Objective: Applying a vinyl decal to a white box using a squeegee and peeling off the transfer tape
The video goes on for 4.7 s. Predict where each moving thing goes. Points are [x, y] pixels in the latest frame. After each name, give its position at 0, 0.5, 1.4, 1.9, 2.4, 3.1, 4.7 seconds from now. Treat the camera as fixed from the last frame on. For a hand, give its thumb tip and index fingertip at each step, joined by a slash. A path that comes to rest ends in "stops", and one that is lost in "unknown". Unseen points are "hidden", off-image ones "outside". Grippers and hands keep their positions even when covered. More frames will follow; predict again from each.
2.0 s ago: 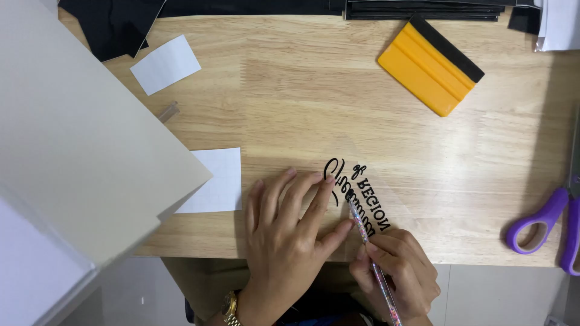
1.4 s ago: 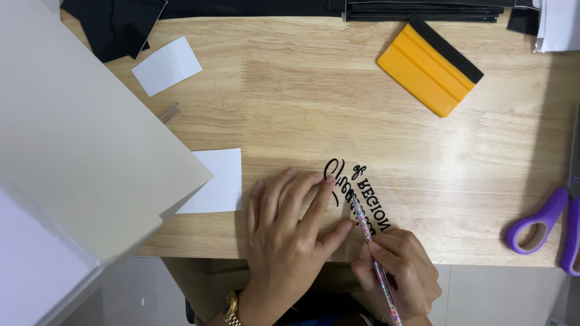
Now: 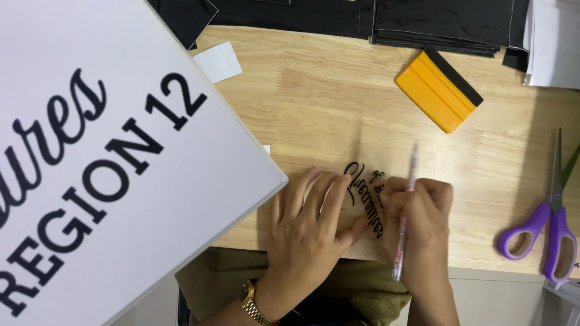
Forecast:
black lettering decal on clear transfer tape: [370, 199] [384, 208] [389, 211] [391, 213] [391, 211] [392, 209] [387, 217]
pink glitter weeding pen: [406, 213] outside outside outside outside outside outside
left hand: [361, 215]/[346, 177] [379, 221]/[348, 185] [379, 222]/[355, 190] [382, 223]/[357, 189] [381, 221]/[356, 187] [381, 220]/[356, 186] [378, 232]/[354, 208]
right hand: [394, 196]/[390, 213] outside outside outside outside outside outside

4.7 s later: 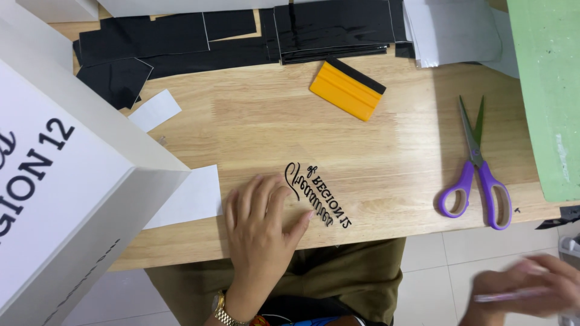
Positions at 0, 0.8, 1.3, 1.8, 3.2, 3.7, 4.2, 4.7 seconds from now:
black lettering decal on clear transfer tape: [316, 195] [315, 197] [375, 290] outside [350, 318] [344, 319] [333, 319] [326, 318]
pink glitter weeding pen: [512, 294] [370, 121] stops
left hand: [311, 209]/[288, 194] [314, 220]/[287, 198] [325, 302]/[314, 230] outside/[277, 262] outside/[240, 261] [277, 321]/[227, 260] [265, 310]/[216, 251] [259, 305]/[204, 248]
right hand: [534, 262]/[531, 274] [326, 257]/[330, 230] [433, 264]/[431, 253] [447, 297]/[443, 282] [417, 281]/[402, 271] [414, 287]/[399, 277] [417, 296]/[403, 286] [426, 301]/[390, 287]

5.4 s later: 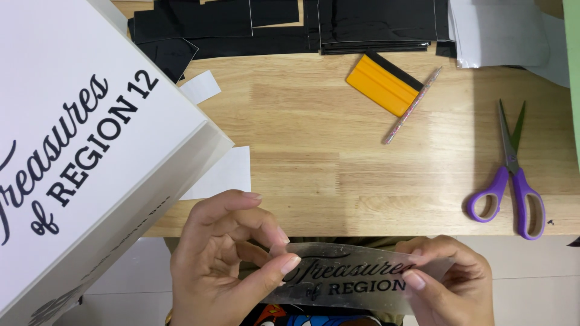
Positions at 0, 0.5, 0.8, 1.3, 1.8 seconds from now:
black lettering decal on clear transfer tape: [353, 276] [342, 267] [338, 266] [338, 266] [344, 252]
left hand: [296, 260]/[258, 204] [292, 249]/[252, 196] [285, 242]/[247, 191] [286, 239]/[248, 187] [295, 216]/[261, 162]
right hand: [407, 274]/[415, 262] [418, 252]/[407, 247] [416, 253]/[398, 248] [406, 257]/[404, 250] [397, 251]/[394, 244]

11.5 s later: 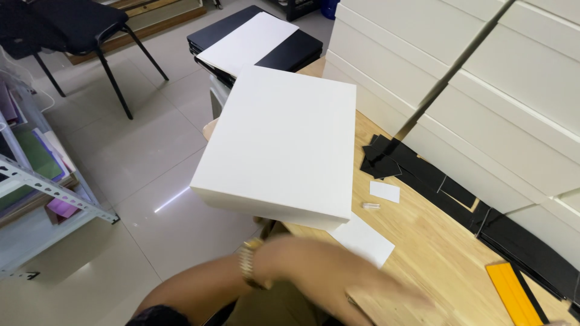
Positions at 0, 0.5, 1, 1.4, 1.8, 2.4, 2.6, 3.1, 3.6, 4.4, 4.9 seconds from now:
black lettering decal on clear transfer tape: hidden hidden outside [400, 295] outside outside outside outside outside outside outside
white box with blank lid: [281, 145] [289, 154] [311, 173] [312, 177] [427, 253] [438, 254] stops
left hand: [369, 320]/[413, 279] [226, 172]/[209, 144] [186, 131]/[191, 120] [231, 164]/[245, 164] [341, 204]/[354, 194] [406, 255]/[412, 208] outside outside outside [454, 323]/[467, 318] [457, 325]/[465, 313]

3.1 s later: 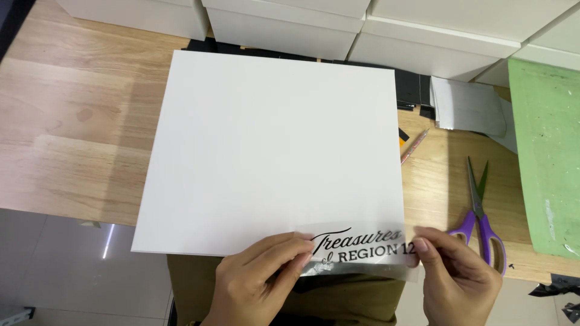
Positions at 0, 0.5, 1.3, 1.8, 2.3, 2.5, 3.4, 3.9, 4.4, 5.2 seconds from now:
black lettering decal on clear transfer tape: [361, 251] [355, 242] [350, 232] stops
left hand: [306, 253]/[307, 239] [305, 242]/[310, 230] [297, 223]/[304, 211] [301, 223]/[303, 205] [302, 219]/[302, 203] [301, 218]/[301, 203] [298, 215]/[300, 200] stops
right hand: [417, 238]/[431, 218] [413, 225]/[415, 227] [409, 222]/[413, 220] [410, 220]/[413, 219] [407, 220]/[410, 221] [407, 220]/[411, 221] [402, 221]/[410, 222] stops

